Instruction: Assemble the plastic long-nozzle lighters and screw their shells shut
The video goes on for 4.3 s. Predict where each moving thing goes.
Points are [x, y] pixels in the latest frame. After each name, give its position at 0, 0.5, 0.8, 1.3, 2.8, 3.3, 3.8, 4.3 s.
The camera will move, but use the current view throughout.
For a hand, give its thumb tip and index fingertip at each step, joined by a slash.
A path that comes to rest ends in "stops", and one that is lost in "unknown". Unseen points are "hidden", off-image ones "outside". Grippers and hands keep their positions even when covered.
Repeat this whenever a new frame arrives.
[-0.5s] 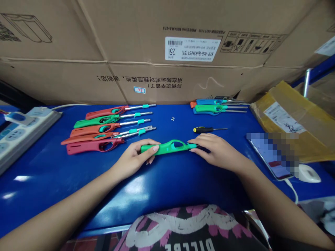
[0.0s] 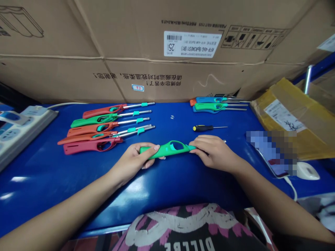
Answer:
green long-nozzle lighter: [172, 148] [173, 150] [173, 151] [180, 153] [185, 157] [186, 156] [183, 155] [184, 155]
black and yellow screwdriver: [207, 128] [207, 128] [207, 128] [205, 129] [208, 124] [207, 133] [198, 140] [203, 142]
small silver screw: hidden hidden hidden hidden [178, 116] [164, 142] [162, 152] [164, 158]
left hand: [162, 146]/[162, 157] [165, 149]/[163, 159] [164, 153]/[165, 152] [163, 159]/[167, 149] [168, 169]/[170, 154] [163, 152]/[167, 157] [163, 151]/[167, 155] [163, 158]/[165, 159]
right hand: [191, 151]/[188, 148] [191, 152]/[189, 152] [190, 152]/[190, 152] [197, 145]/[191, 138] [205, 126]/[205, 120] [219, 126]/[212, 125] [207, 132]/[201, 134] [210, 130]/[204, 134]

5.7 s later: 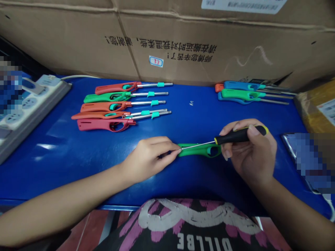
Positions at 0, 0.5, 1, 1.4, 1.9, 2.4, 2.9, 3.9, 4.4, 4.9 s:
green long-nozzle lighter: [203, 150] [203, 150] [203, 150] [202, 150] [203, 154] [207, 156] [203, 157] stops
black and yellow screwdriver: [228, 138] [228, 138] [227, 138] [226, 141] [228, 148] [242, 121] [220, 147] [208, 131] stops
small silver screw: [181, 149] [181, 150] [181, 150] [179, 151] [178, 157] [187, 156] [178, 168] [181, 158] stops
left hand: [179, 153]/[182, 153] [178, 154]/[181, 153] [178, 154]/[181, 153] [178, 155]/[180, 156] [181, 158]/[183, 154] [185, 163]/[187, 144] [184, 164]/[188, 151] stops
right hand: [247, 126]/[236, 131] [247, 125]/[236, 131] [247, 127]/[236, 131] [245, 130]/[234, 133] [243, 139]/[236, 138] [240, 119]/[258, 94] [231, 137]/[233, 128] [212, 118]/[214, 119] [212, 116]/[215, 118] [212, 119]/[215, 119]

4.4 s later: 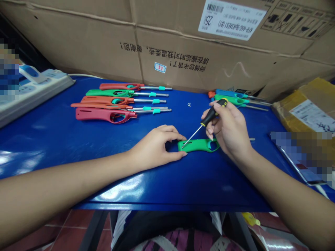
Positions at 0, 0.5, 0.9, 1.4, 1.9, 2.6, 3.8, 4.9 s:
black and yellow screwdriver: [208, 117] [208, 117] [209, 117] [211, 117] [214, 117] [219, 116] [216, 121] [209, 124]
left hand: [186, 154]/[189, 142] [186, 154]/[189, 142] [185, 154]/[189, 141] [187, 154]/[190, 140] [184, 149]/[184, 146] [183, 146]/[184, 147] [185, 152]/[188, 142] [185, 154]/[189, 141]
right hand: [211, 102]/[213, 106] [212, 103]/[214, 106] [213, 103]/[215, 105] [216, 104]/[216, 103] [221, 104]/[222, 101] [230, 101]/[228, 99] [223, 109]/[224, 104] [204, 133]/[218, 89]

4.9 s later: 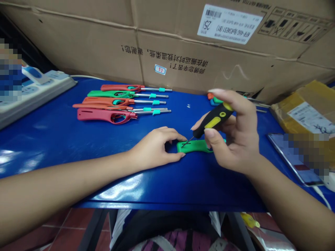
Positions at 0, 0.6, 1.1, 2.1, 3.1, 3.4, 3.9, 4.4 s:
black and yellow screwdriver: [206, 125] [209, 125] [207, 125] [210, 126] [212, 125] [210, 126] [204, 122] [209, 133]
right hand: [202, 133]/[214, 92] [212, 125]/[218, 86] [215, 124]/[214, 85] [225, 120]/[212, 91] [219, 123]/[216, 87] [208, 125]/[211, 95] [211, 122]/[208, 81] [205, 126]/[206, 114]

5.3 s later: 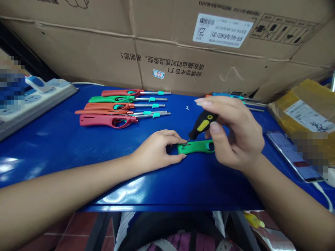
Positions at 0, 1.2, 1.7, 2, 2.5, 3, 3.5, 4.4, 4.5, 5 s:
green long-nozzle lighter: [202, 146] [205, 146] [204, 147] [203, 147] [203, 147] [201, 148] [202, 147] [204, 151] [208, 149] [204, 148]
black and yellow screwdriver: [199, 127] [207, 127] [204, 127] [203, 123] [202, 128] [205, 130] [206, 127] [219, 136] [245, 123] [219, 146]
small silver screw: [183, 148] [186, 148] [185, 148] [185, 149] [186, 150] [186, 150] [185, 150] [188, 157] hidden hidden
left hand: [185, 156]/[190, 145] [186, 155]/[190, 144] [187, 156]/[190, 145] [187, 156]/[190, 145] [187, 157]/[189, 145] [188, 157]/[190, 146] [188, 158]/[191, 145] [188, 159]/[189, 146] [189, 160]/[190, 146] [140, 124]/[149, 116]
right hand: [210, 126]/[198, 109] [213, 128]/[200, 101] [208, 126]/[198, 103] [212, 124]/[199, 94] [206, 129]/[194, 107] [199, 131]/[192, 112] [199, 129]/[196, 112] [198, 137]/[207, 120] [230, 110]/[240, 104] [204, 151]/[196, 144]

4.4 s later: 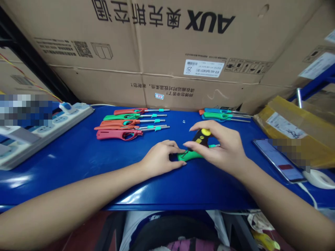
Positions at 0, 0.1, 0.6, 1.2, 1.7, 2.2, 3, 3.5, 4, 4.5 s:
green long-nozzle lighter: [196, 154] [199, 152] [196, 153] [213, 123] [213, 122] [215, 122] [222, 123] stops
black and yellow screwdriver: [199, 140] [214, 132] [210, 151] [219, 128] [217, 128] [219, 129] [210, 136] [213, 134] stops
red long-nozzle lighter: [127, 135] [127, 135] [136, 132] [143, 133] [155, 141] [168, 148] [191, 163] [192, 155] stops
red lighter shell half: [119, 135] [119, 135] hidden hidden [153, 140] [164, 147] [184, 161] [185, 153] [184, 142] [184, 140]
left hand: [186, 164]/[186, 154] [186, 165]/[187, 153] [146, 136]/[153, 129] [145, 133]/[149, 134] [162, 145]/[165, 138] unknown
right hand: [189, 142]/[194, 131] [206, 124]/[211, 120] [199, 157]/[192, 151] [216, 126]/[211, 120] [214, 126]/[212, 118] [213, 126]/[214, 121] [202, 136]/[195, 130] [193, 166]/[195, 155] [195, 147]/[194, 148] [195, 142]/[194, 138]

